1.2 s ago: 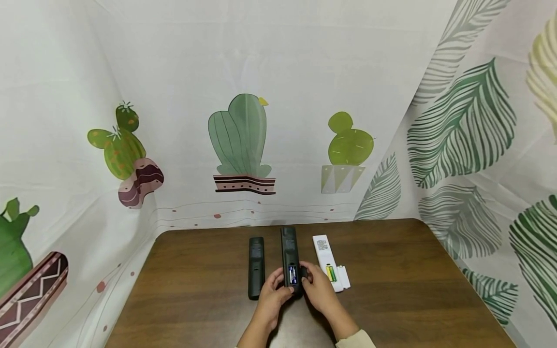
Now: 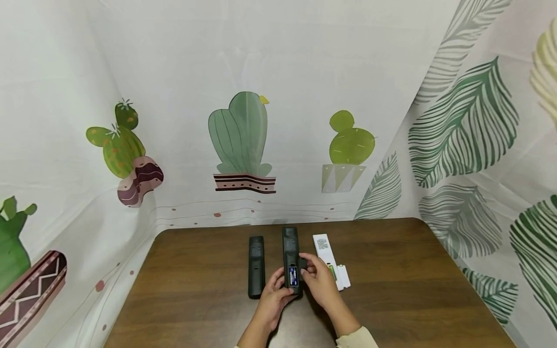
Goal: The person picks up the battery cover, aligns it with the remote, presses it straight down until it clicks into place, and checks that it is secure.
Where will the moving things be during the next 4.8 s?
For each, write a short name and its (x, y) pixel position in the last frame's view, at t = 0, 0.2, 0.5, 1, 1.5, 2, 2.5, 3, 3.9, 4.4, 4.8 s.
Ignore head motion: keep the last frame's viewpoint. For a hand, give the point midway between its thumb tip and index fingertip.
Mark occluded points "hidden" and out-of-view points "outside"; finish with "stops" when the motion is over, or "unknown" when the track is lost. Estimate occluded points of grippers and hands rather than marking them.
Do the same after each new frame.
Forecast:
black battery cover: (303, 265) (301, 265) (298, 267) (295, 271) (293, 273) stops
right hand: (302, 264) (301, 264) (298, 265) (295, 269) (293, 270) (295, 272) (293, 272) (293, 273) (295, 272) (300, 264) (300, 261)

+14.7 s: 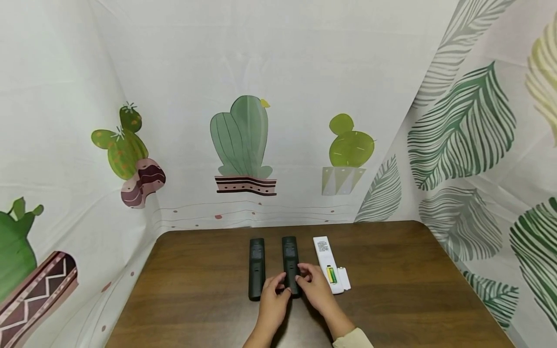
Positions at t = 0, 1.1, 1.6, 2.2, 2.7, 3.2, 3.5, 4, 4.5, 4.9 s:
left hand: (291, 283) (297, 284) (301, 283) (308, 286) (313, 287) (314, 289) (317, 290) (321, 292) (327, 293) (329, 292)
right hand: (299, 273) (310, 268) (319, 267) (332, 266) (336, 267) (340, 269) (343, 271) stops

